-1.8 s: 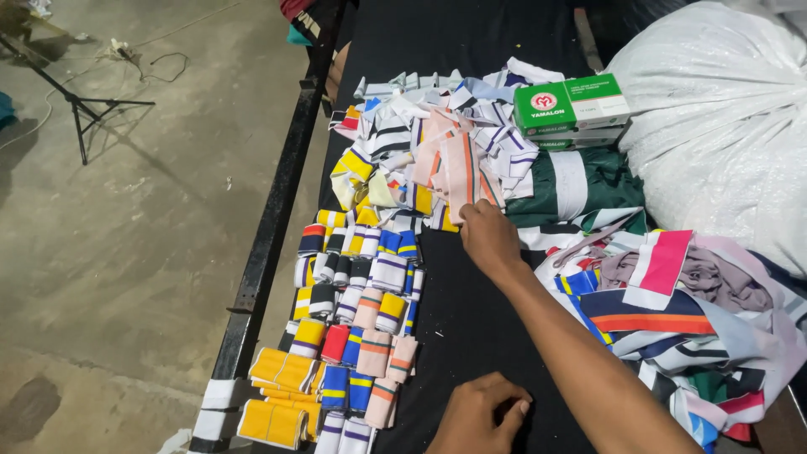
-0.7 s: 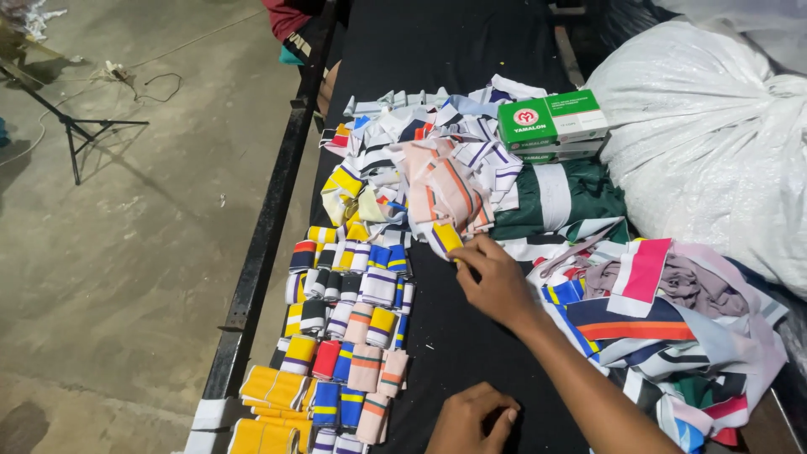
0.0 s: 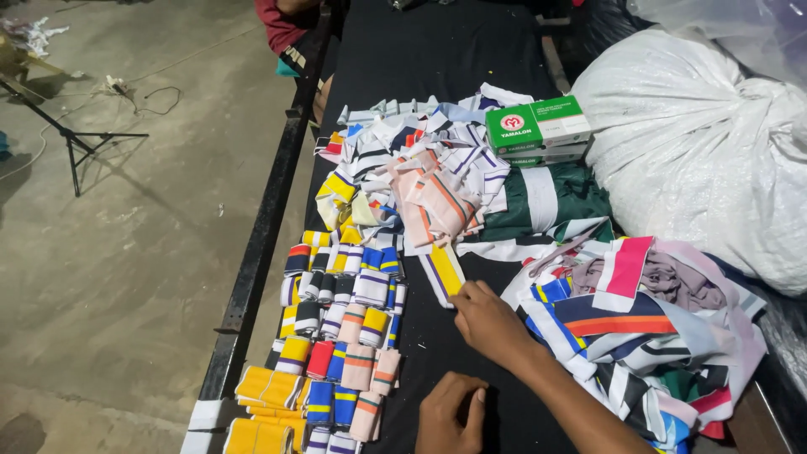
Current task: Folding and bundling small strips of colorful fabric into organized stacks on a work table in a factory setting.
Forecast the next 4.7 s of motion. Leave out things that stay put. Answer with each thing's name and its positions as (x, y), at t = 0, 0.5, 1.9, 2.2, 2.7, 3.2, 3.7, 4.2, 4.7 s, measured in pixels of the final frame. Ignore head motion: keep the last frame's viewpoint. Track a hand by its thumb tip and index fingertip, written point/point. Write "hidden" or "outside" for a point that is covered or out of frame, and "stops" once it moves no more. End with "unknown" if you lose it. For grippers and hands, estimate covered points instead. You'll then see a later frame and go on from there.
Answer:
yellow and white fabric strip with purple stripe: (443, 272) (467, 331) (474, 327) (480, 335) (476, 341) (476, 341) (482, 343) stops
left hand: (480, 386)/(491, 389) (481, 396)/(480, 373) (518, 415)/(518, 415) (482, 396)/(488, 397) (471, 395)/(473, 390) (488, 398)/(480, 391) (493, 397)/(496, 395) (480, 396)/(484, 402) (488, 380)/(483, 384)
right hand: (459, 312)/(449, 300) (493, 387)/(488, 401) (502, 378)/(486, 377) (497, 420)/(489, 401) (509, 398)/(505, 378) (519, 427)/(500, 395) (513, 429)/(512, 427) outside outside

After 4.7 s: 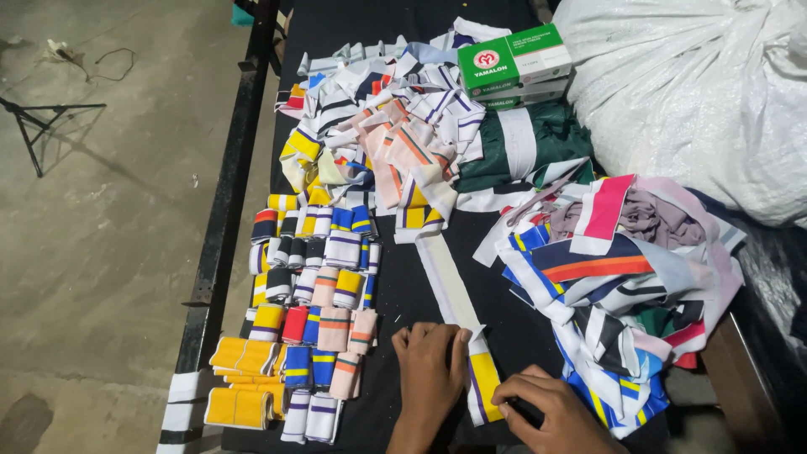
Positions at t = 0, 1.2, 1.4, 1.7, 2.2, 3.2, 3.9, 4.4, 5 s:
left hand: (465, 334)/(461, 338) (455, 346)/(461, 333) (445, 355)/(457, 338) (437, 349)/(448, 334) (440, 353)/(451, 330) (442, 350)/(446, 335) (436, 356)/(451, 327) (440, 351)/(448, 327) (451, 357)/(463, 334)
right hand: (501, 411)/(493, 404) (506, 438)/(503, 427) (504, 410)/(493, 398) (501, 337)/(481, 311) (496, 375)/(486, 358) (500, 343)/(491, 323) (496, 386)/(489, 384) (497, 355)/(484, 335) (487, 357)/(481, 348)

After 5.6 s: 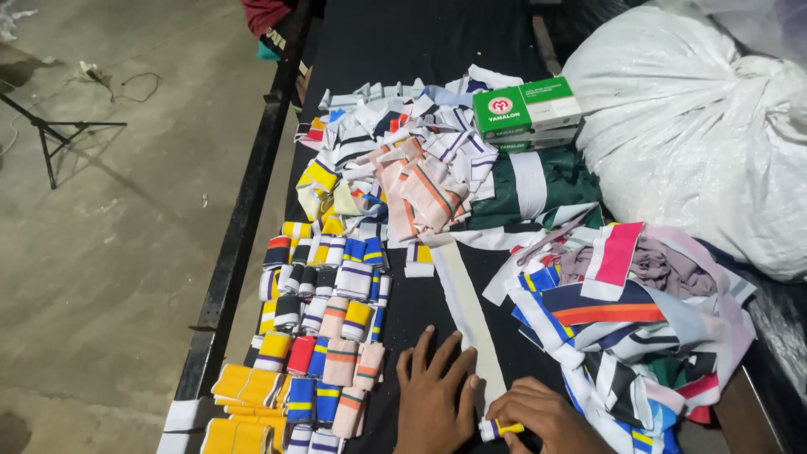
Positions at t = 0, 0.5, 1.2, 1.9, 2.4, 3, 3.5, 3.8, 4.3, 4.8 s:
yellow and white fabric strip with purple stripe: (472, 330) (475, 331) (472, 318) (470, 312) (470, 318) (466, 309) (466, 317) (465, 318) (466, 319) (470, 311)
left hand: (473, 377)/(475, 355) (476, 345)/(471, 314) (463, 327)/(462, 302) (443, 349)/(455, 339) (450, 363)/(464, 353) (446, 355)/(460, 345) (453, 365)/(467, 348) (457, 367)/(467, 354) (461, 368)/(470, 354) (460, 354)/(469, 337)
right hand: (505, 425)/(494, 428) (493, 424)/(505, 428) (495, 422)/(488, 418) (496, 379)/(481, 362) (503, 383)/(489, 378) (501, 367)/(488, 365) (494, 378)/(481, 371) (499, 378)/(485, 368) stops

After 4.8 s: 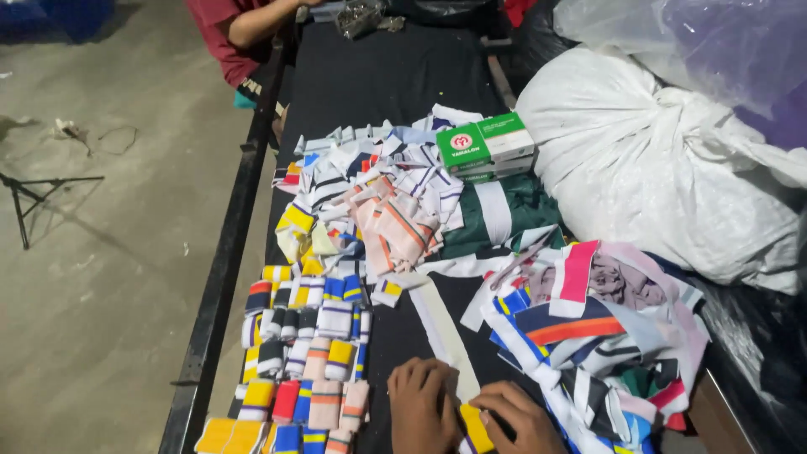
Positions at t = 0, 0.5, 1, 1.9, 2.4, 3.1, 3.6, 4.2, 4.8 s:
left hand: (445, 391)/(451, 373) (449, 393)/(451, 377) (443, 399)/(449, 381) (461, 393)/(455, 387) (449, 391)/(451, 384) (420, 401)/(429, 385) (445, 417)/(441, 414) (445, 408)/(446, 394) (431, 404)/(434, 387)
right hand: (484, 410)/(472, 403) (487, 405)/(473, 405) (464, 407)/(470, 407) (483, 444)/(479, 439) outside/(479, 446) (484, 409)/(479, 379) (498, 408)/(491, 385) (487, 430)/(480, 408) (471, 375)/(462, 356)

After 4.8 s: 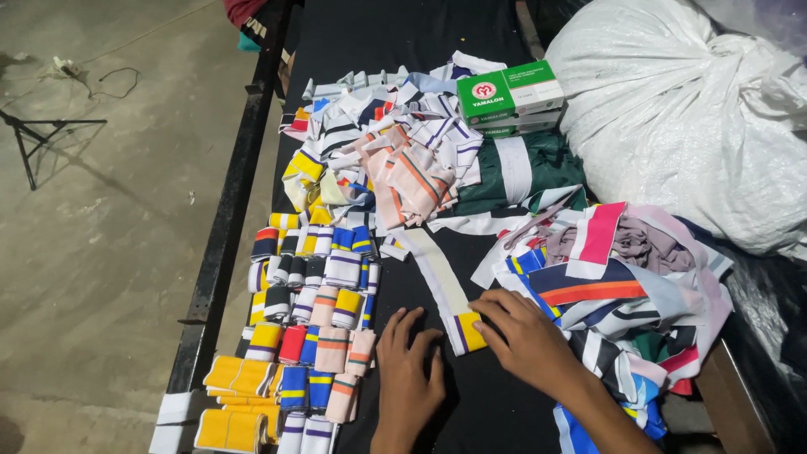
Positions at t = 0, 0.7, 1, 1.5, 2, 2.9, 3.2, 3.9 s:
yellow and white fabric strip with purple stripe: (445, 293) (442, 289) (441, 300) (437, 305) (440, 308) (438, 310) (446, 326) (446, 319)
right hand: (477, 325)/(469, 306) (482, 351)/(474, 331) (484, 359)/(477, 350) (478, 336)/(470, 315) (488, 353)/(477, 332) (486, 357)/(479, 353) (480, 347)/(471, 340) (489, 365)/(472, 348)

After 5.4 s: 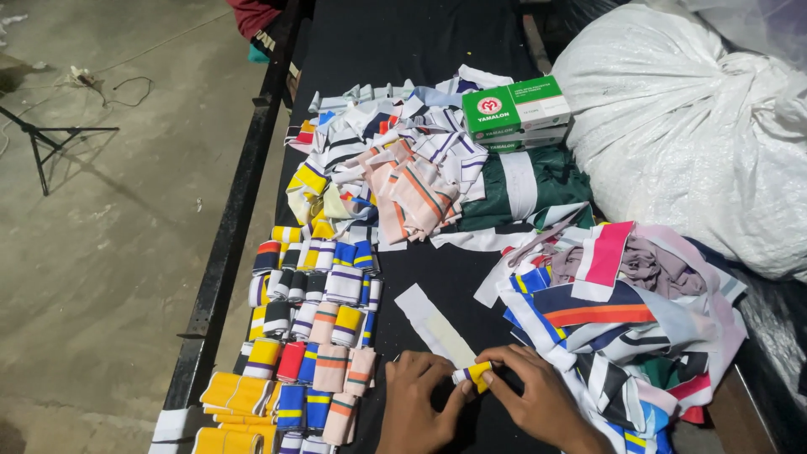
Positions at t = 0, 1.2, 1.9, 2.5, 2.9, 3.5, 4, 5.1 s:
yellow and white fabric strip with purple stripe: (448, 347) (449, 351) (446, 348) (437, 336) (438, 337) (426, 312) (422, 313) (451, 366)
left hand: (469, 382)/(457, 375) (447, 368)/(444, 367) (441, 367)/(441, 361) (421, 362)/(415, 336) (418, 360)/(420, 341) (419, 355)/(414, 332) (424, 348)/(419, 322) (443, 363)/(441, 347)
right hand: (487, 372)/(480, 363) (485, 379)/(486, 376) (475, 387)/(469, 377) (466, 344)/(456, 318) (467, 365)/(453, 343) (451, 311)/(438, 283) (448, 330)/(434, 294) (462, 360)/(456, 354)

